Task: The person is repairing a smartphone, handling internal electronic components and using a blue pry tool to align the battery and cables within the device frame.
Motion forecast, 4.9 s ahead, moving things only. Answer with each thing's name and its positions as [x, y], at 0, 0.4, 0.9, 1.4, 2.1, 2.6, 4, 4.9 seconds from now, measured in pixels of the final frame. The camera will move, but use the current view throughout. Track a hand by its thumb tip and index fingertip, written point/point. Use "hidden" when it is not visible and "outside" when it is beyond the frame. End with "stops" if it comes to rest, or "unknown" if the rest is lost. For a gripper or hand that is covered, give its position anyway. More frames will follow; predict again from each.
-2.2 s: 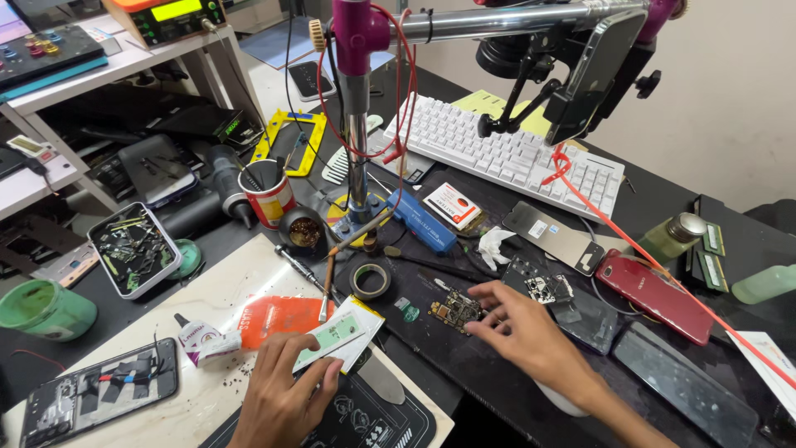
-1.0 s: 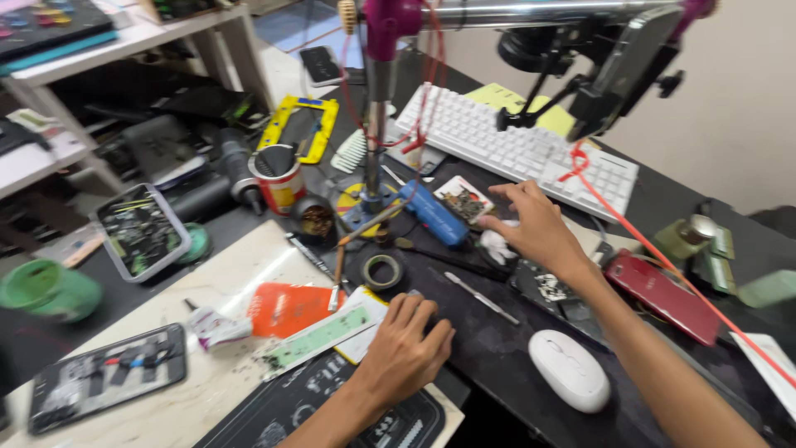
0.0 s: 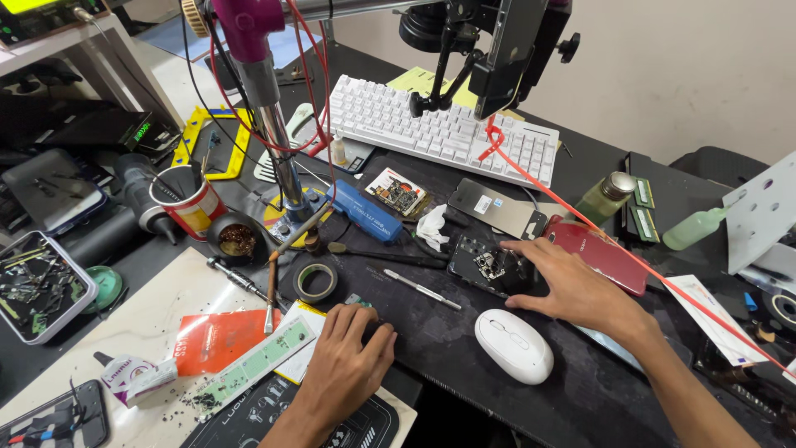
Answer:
black phone inner cover with metal bits: [495, 268] [501, 259] [497, 269] [489, 273] [454, 318] [496, 213] [493, 219] [493, 219]
open smartphone chassis with copper flex cable: [473, 281] [480, 281] [476, 282] [470, 288] [427, 343] [399, 360] [408, 380] [418, 368]
phone motherboard with copper shield: hidden hidden hidden hidden [473, 266] [473, 266] [472, 259] [438, 306]
left hand: [392, 341]/[387, 331] [391, 340]/[386, 330] [392, 339]/[387, 330] [449, 346]/[450, 322] [416, 344]/[427, 310] [396, 353]/[402, 336] [405, 361]/[420, 355] [420, 345]/[425, 319]
right hand: [505, 306]/[504, 241] [514, 298]/[510, 237] [514, 312]/[506, 248] [504, 321]/[501, 254] [470, 364]/[471, 293] [493, 241]/[510, 206] [462, 284]/[482, 244] [469, 304]/[462, 294]

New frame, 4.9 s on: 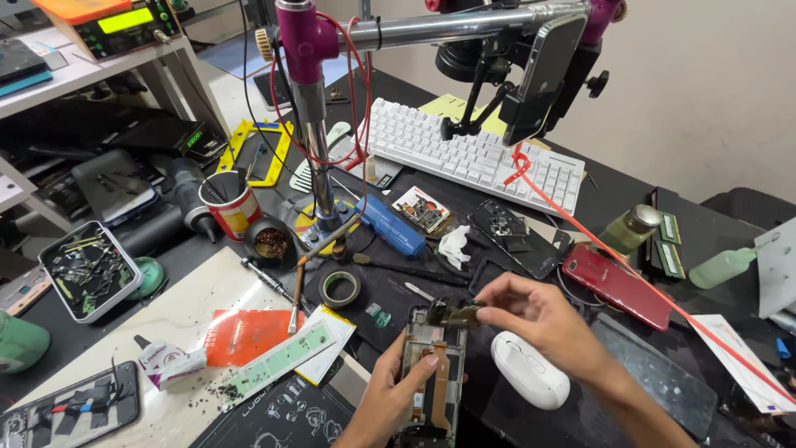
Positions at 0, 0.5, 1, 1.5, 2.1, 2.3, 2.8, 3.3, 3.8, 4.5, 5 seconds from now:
open smartphone chassis with copper flex cable: [432, 377] [433, 383] [432, 384] [434, 385] [437, 393] [442, 395] [441, 397] [441, 393] [444, 396] stops
phone motherboard with copper shield: [455, 315] [440, 323] [439, 326] [440, 328] [438, 339] [437, 341] [435, 342] [433, 340] [439, 344] [439, 342] [444, 350]
left hand: [435, 354]/[441, 330] [433, 354]/[444, 331] [405, 334]/[448, 346] [406, 334]/[448, 351] [404, 337]/[439, 335] [410, 340]/[439, 345] [406, 347]/[413, 337] [402, 346]/[409, 338] [406, 345]/[420, 336] [408, 345]/[415, 339] [412, 351]/[421, 347]
right hand: [485, 317]/[479, 307] [469, 324]/[466, 315] [470, 323]/[465, 319] [469, 323]/[464, 319] [462, 327]/[460, 325] [462, 330]/[460, 328] [459, 331]/[457, 328] [461, 328]/[450, 318] [457, 327]/[446, 340] [464, 323]/[448, 325] [446, 332]/[443, 345]

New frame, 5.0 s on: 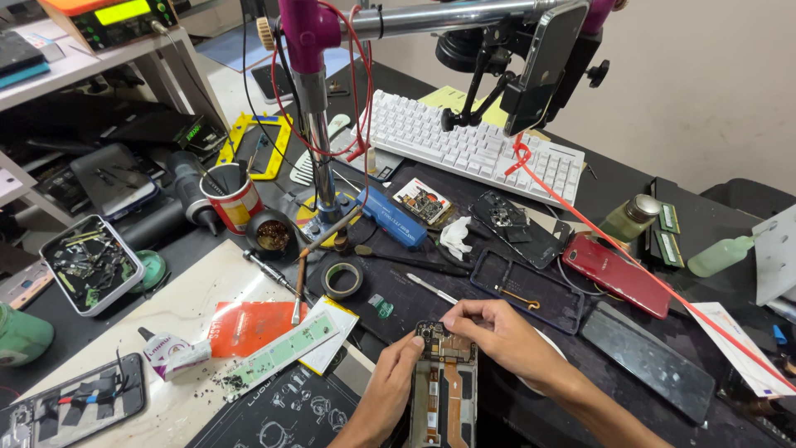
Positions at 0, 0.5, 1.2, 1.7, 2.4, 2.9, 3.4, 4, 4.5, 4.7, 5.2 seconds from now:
left hand: [413, 343]/[422, 339] [412, 345]/[422, 336] [408, 339]/[419, 331] [412, 343]/[424, 336] [426, 349]/[442, 344] [435, 349]/[450, 352] [431, 349]/[447, 343] [443, 364]/[452, 346] [442, 356]/[451, 343] stops
right hand: [448, 324]/[444, 336] [444, 322]/[443, 333] [441, 336]/[435, 328] [452, 345]/[445, 332] stops

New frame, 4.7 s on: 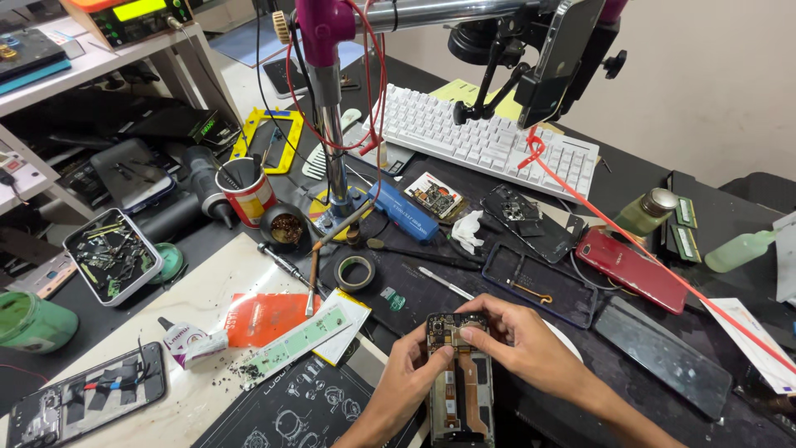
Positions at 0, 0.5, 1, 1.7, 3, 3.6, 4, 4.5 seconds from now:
open smartphone chassis with copper flex cable: [460, 381] [459, 383] [459, 383] [456, 383] [447, 384] [447, 371] [442, 369] [450, 364]
phone motherboard with copper shield: [456, 331] [457, 331] [457, 331] [456, 333] [449, 340] [447, 347] [443, 349] [451, 339]
left hand: [451, 347]/[462, 337] [452, 346]/[461, 337] [453, 346]/[462, 338] [451, 347]/[464, 338] [442, 353]/[452, 342] [438, 359]/[440, 339] [433, 360]/[434, 337] [438, 351]/[447, 336]
right hand: [464, 335]/[458, 323] [464, 335]/[459, 323] [463, 336]/[459, 323] [481, 325]/[473, 305] [553, 265]/[575, 276] [550, 261]/[570, 271] [559, 261]/[576, 267] [538, 240]/[539, 221]

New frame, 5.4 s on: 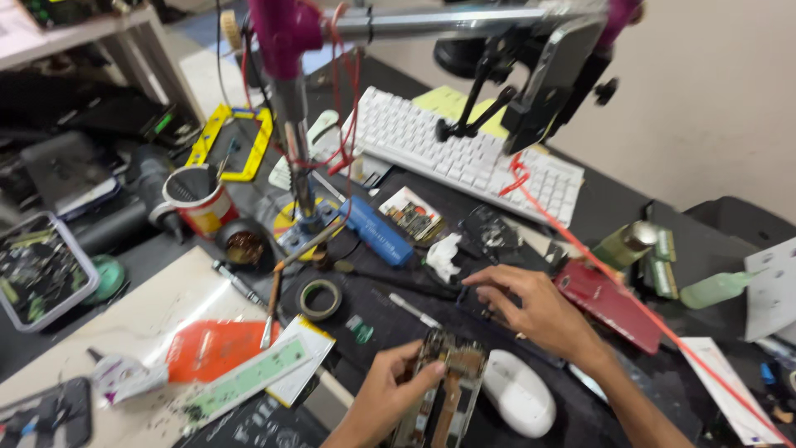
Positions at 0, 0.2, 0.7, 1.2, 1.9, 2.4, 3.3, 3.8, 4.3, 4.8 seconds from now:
open smartphone chassis with copper flex cable: [440, 396] [432, 395] [387, 433] [352, 434] outside [339, 412] [430, 354] [429, 348] [430, 343] [424, 342]
phone motherboard with copper shield: [455, 353] [447, 348] [397, 421] [363, 422] [358, 424] [333, 356] [413, 293] stops
silver phone battery with yellow edges: [298, 360] [298, 360] [298, 360] [290, 364] [349, 325] [454, 322] [457, 319] [441, 342] [436, 351] [431, 352]
left hand: [443, 368]/[455, 360] [433, 362]/[446, 358] [375, 429]/[380, 394] [339, 442]/[360, 420] [338, 440]/[354, 422] [317, 375]/[334, 356] [419, 348]/[414, 302] [410, 348]/[406, 306] [410, 347]/[411, 305] [417, 356]/[406, 305]
right hand: [478, 296]/[469, 284] [466, 309]/[468, 305] [363, 358]/[365, 346] [323, 365]/[311, 351] [372, 331]/[365, 313] [459, 325]/[454, 301] [474, 329]/[453, 301] [458, 342]/[439, 323] [447, 346]/[441, 321] [444, 348]/[447, 331]

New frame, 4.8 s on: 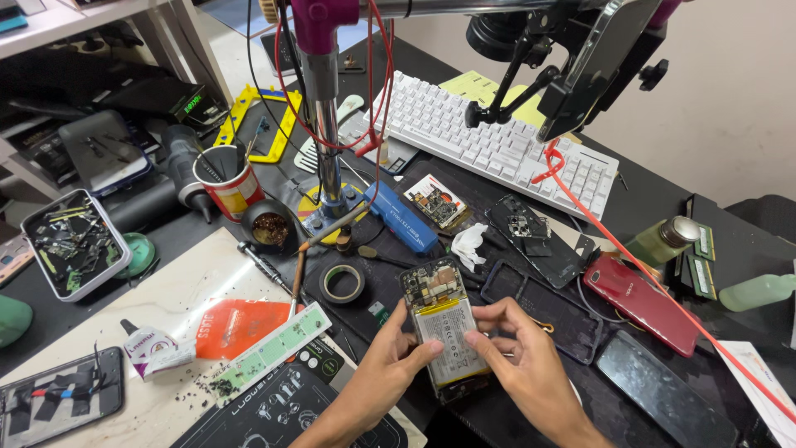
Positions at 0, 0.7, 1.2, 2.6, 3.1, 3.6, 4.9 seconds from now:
open smartphone chassis with copper flex cable: [446, 331] [452, 347] [449, 354] [454, 361] [428, 328] [429, 332] [451, 336]
phone motherboard with copper shield: [434, 281] [441, 290] [443, 299] [453, 304] [414, 274] [403, 282] [435, 300]
silver phone battery with yellow edges: [451, 341] [454, 354] [451, 365] [455, 370] [432, 333] [433, 336] [462, 340]
dark blue phone frame: [542, 310] [542, 310] [542, 310] [542, 310] [534, 305] [548, 291] [457, 336]
left hand: [440, 345]/[428, 293] [441, 352]/[427, 304] [447, 345]/[443, 303] [453, 354]/[453, 311] [422, 317]/[420, 285] [414, 322]/[406, 290] [440, 356]/[424, 303]
right hand: [467, 337]/[470, 320] [473, 331]/[465, 333] [466, 339]/[462, 344] [492, 319]/[484, 315] [545, 354]/[550, 285] [550, 342]/[562, 271] [461, 400]/[439, 334]

